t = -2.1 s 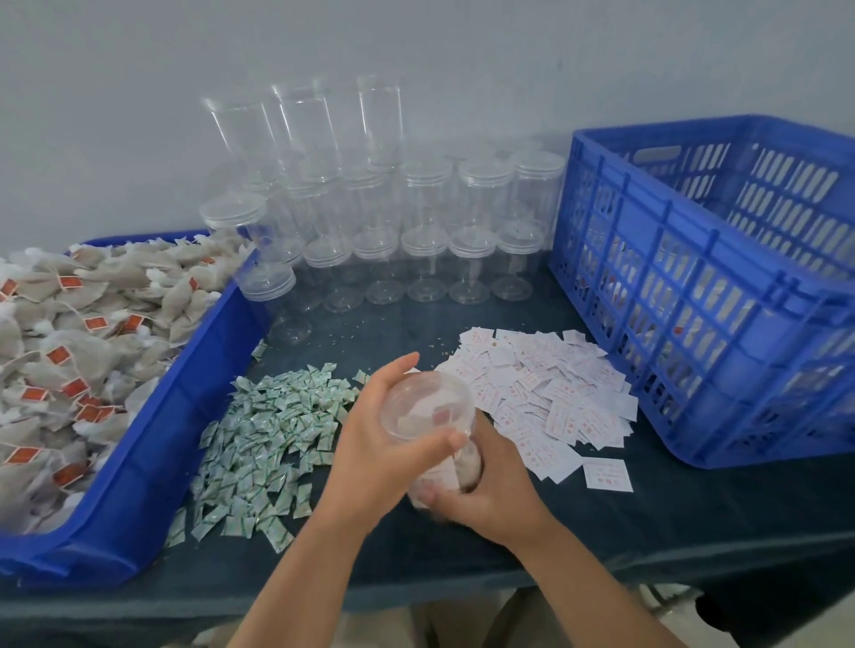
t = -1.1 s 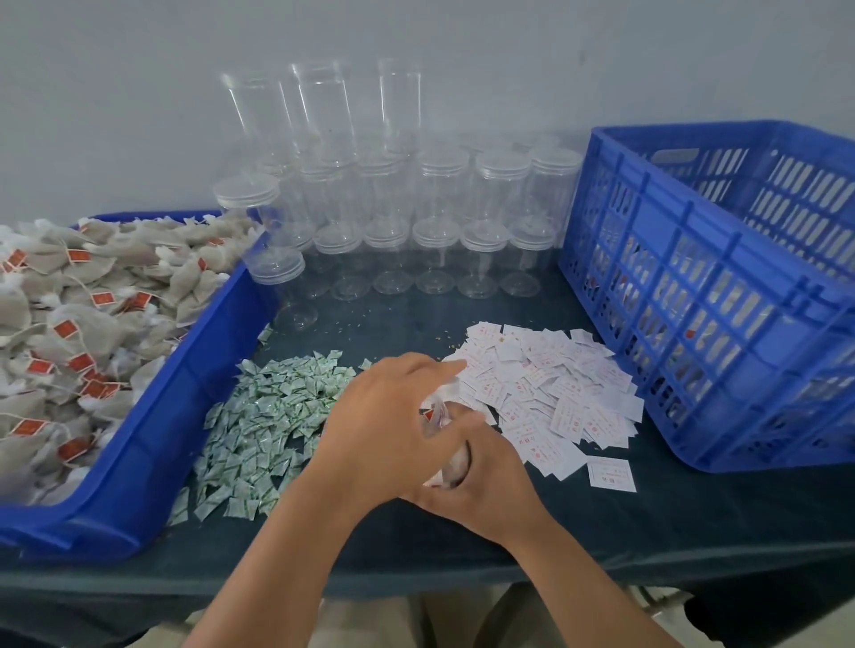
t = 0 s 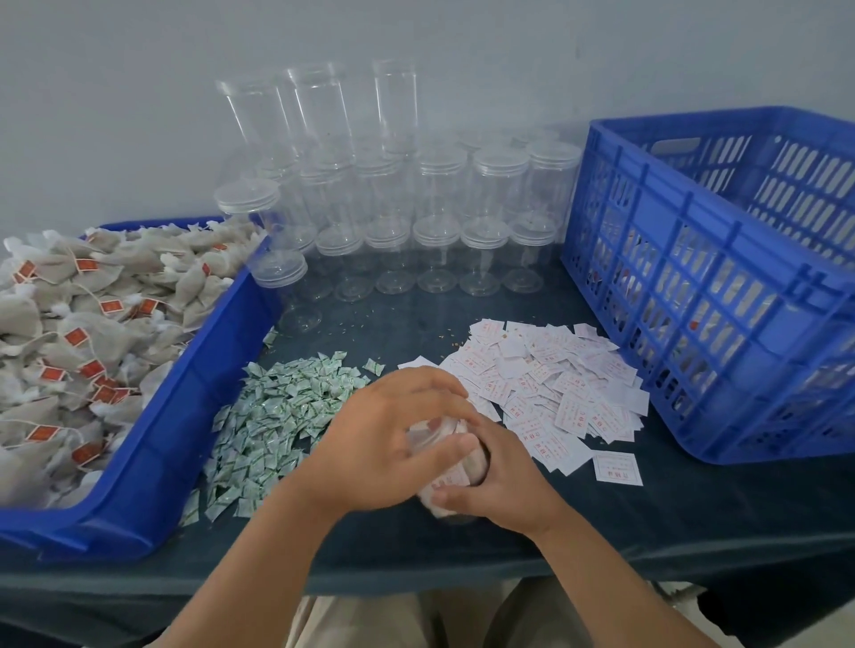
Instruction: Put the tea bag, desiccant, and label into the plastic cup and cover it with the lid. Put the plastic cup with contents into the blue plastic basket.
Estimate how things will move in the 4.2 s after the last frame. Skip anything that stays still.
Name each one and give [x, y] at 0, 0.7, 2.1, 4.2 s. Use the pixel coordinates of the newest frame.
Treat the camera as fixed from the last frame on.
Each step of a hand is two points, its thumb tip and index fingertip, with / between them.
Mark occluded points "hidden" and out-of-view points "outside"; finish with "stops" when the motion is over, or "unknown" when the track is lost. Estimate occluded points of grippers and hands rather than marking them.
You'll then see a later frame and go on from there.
clear plastic cup with tea bags: [454, 478] [466, 439] [794, 142] hidden
clear plastic lid: [438, 434] [463, 380] outside hidden
left hand: [469, 425]/[476, 414] [397, 396]/[403, 369] [842, 225]/[680, 160] [478, 378]/[482, 388]
right hand: [422, 479]/[427, 413] [453, 441]/[454, 390] [816, 123]/[854, 0] [505, 346]/[490, 364]

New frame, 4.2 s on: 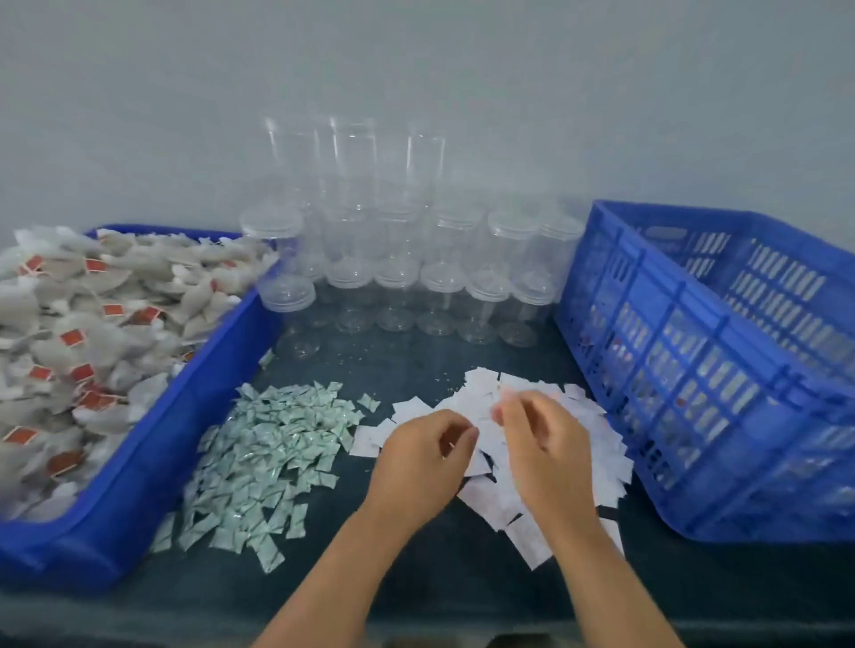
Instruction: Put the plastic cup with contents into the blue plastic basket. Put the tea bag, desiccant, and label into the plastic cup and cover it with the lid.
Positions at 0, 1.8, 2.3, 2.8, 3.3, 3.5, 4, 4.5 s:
clear plastic cup: [283, 254] [371, 518] [379, 503] [385, 492] [465, 460] [448, 461] [384, 490] [381, 484]
clear plastic lid: [271, 222] [382, 494] [380, 490] [332, 483] [382, 493] [392, 496] [372, 499] [372, 499]
left hand: [473, 430]/[475, 440] [425, 502]/[426, 472] [405, 531]/[399, 429] [350, 474]/[318, 451] [369, 469]/[382, 460] [393, 468]/[382, 444] [153, 348]/[175, 341] [125, 374]/[122, 392]

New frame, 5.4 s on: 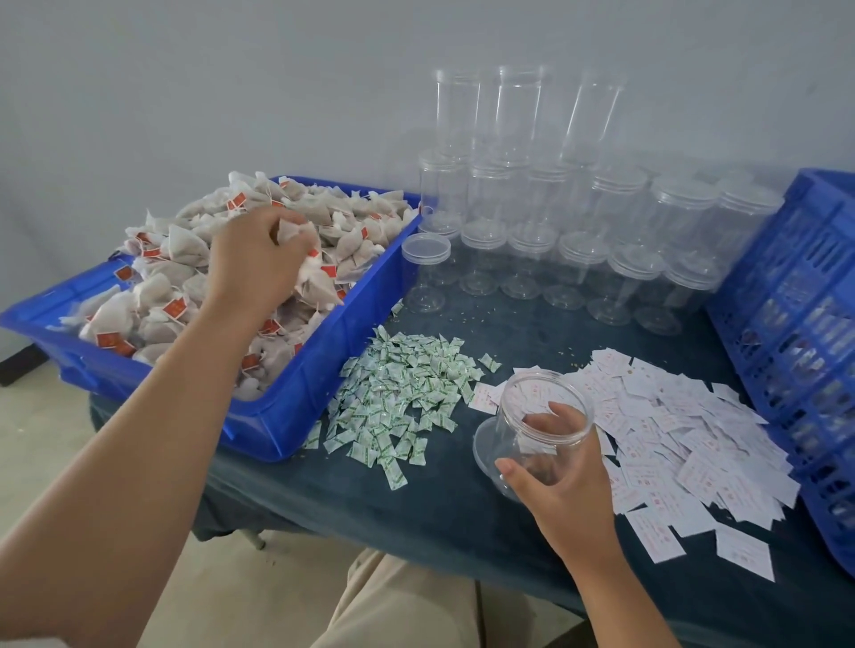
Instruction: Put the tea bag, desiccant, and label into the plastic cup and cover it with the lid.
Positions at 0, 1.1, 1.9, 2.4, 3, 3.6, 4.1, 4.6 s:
bunch of white tea bags with red tags: [310, 267] [541, 329] [544, 412] [552, 417] [534, 445] [530, 444] [528, 444] [537, 462]
white tea bag with red tag: hidden hidden hidden hidden hidden [289, 331] [319, 253] [552, 434]
left hand: [306, 229]/[305, 220] [556, 274]/[562, 260] [559, 368]/[575, 372] [560, 402]/[574, 370] [542, 371]/[555, 377] [281, 342]/[275, 347] [350, 267]/[333, 256] [555, 413]/[545, 426]

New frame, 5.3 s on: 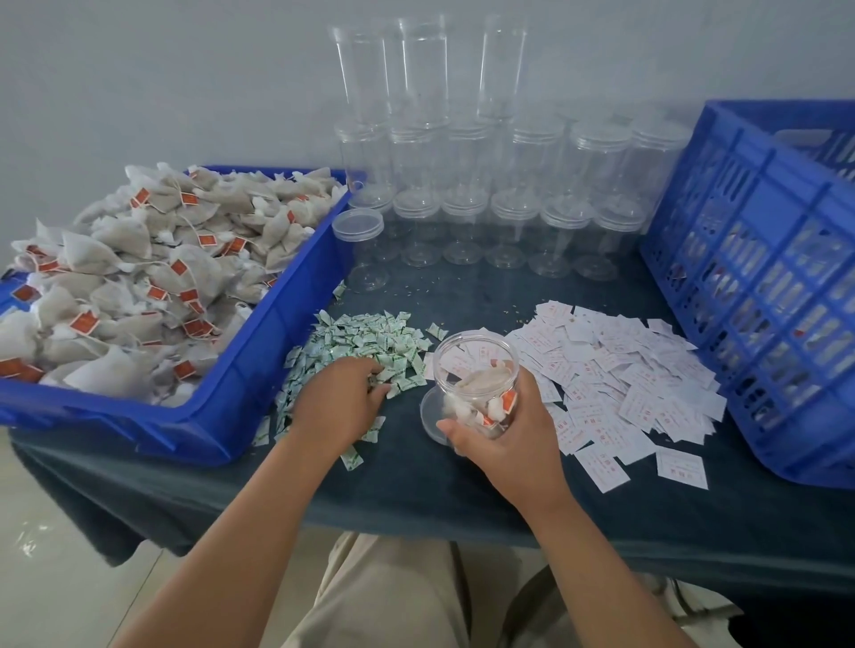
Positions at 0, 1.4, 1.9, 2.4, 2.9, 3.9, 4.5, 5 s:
clear plastic cup: [476, 387] [533, 368] [504, 379] [501, 379] [503, 380] [490, 405] [504, 412] [487, 407]
clear plastic lid: [442, 414] [442, 414] [442, 414] [442, 414] [445, 417] [481, 366] [501, 376] [477, 370]
bunch of white tea bags with red tags: [473, 410] [529, 391] [500, 397] [498, 402] [501, 403] hidden hidden hidden
white tea bag with red tag: [486, 389] [542, 373] [516, 380] [517, 391] [519, 392] hidden hidden hidden
white paper label with red print: hidden [484, 338] [505, 313] [501, 355] [505, 355] [475, 370] stops
left hand: [385, 382]/[378, 366] [477, 351]/[474, 355] [513, 322]/[492, 316] [465, 267]/[452, 296] [458, 419]/[435, 381] [517, 410]/[495, 318] [536, 386]/[538, 374] [504, 391]/[482, 334]
right hand: [440, 426]/[485, 369] [486, 384]/[540, 356] [461, 401]/[510, 365] [459, 409]/[512, 363] [460, 406]/[514, 359] [438, 419]/[480, 366] [453, 423]/[486, 364] [442, 421]/[475, 366]

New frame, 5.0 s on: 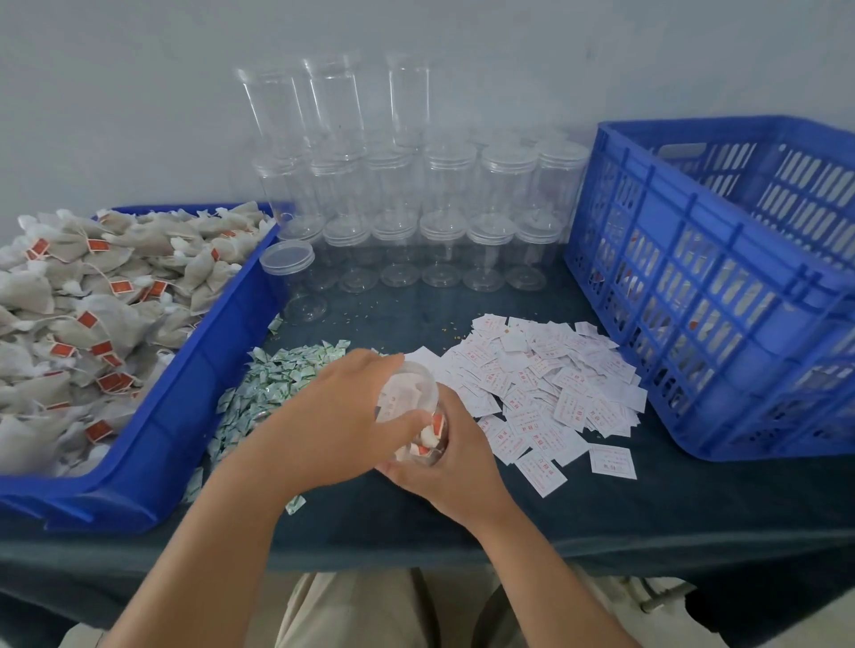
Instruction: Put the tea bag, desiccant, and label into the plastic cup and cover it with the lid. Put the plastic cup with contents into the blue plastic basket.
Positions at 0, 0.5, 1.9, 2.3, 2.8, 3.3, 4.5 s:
clear plastic cup: [421, 430] [421, 442] [441, 426] [709, 176] [759, 171] [737, 235] hidden
clear plastic lid: [406, 395] [411, 397] [451, 381] [778, 95] [778, 116] [734, 211] hidden
white paper label with red print: [402, 398] hidden [438, 395] hidden hidden hidden hidden
left hand: [429, 415]/[410, 358] [452, 418]/[455, 367] [400, 367]/[445, 362] [726, 87]/[659, 85] [773, 211]/[730, 249] [765, 219]/[726, 248] [458, 404]/[461, 421]
right hand: [377, 451]/[407, 391] [382, 457]/[403, 411] [416, 438]/[447, 335] [696, 184]/[756, 74] [735, 167]/[798, 115] [715, 241]/[740, 228] [466, 359]/[491, 396]

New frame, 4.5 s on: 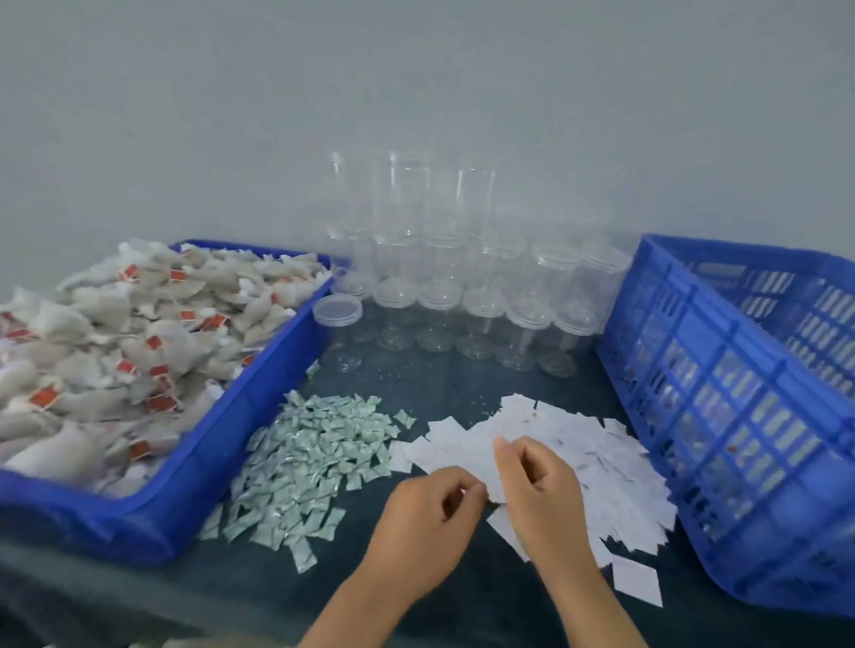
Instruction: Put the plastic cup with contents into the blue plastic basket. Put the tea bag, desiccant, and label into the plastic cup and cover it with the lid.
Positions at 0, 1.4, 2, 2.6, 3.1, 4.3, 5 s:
clear plastic cup: [341, 342] [394, 414] [442, 511] [425, 515] [459, 481] [433, 493] [431, 491]
clear plastic lid: [337, 310] [393, 369] [436, 491] [402, 507] [376, 472] [402, 499] [402, 499]
left hand: [482, 490]/[483, 508] [429, 400]/[412, 333] [475, 504]/[470, 478] [447, 546]/[433, 437] [348, 430]/[365, 421] [186, 369]/[197, 324] [178, 379]/[169, 361]
right hand: [494, 444]/[516, 488] [405, 521]/[457, 452] [390, 528]/[426, 469] [375, 550]/[417, 469] [410, 514]/[472, 452] [395, 550]/[436, 467] [395, 548]/[434, 467]

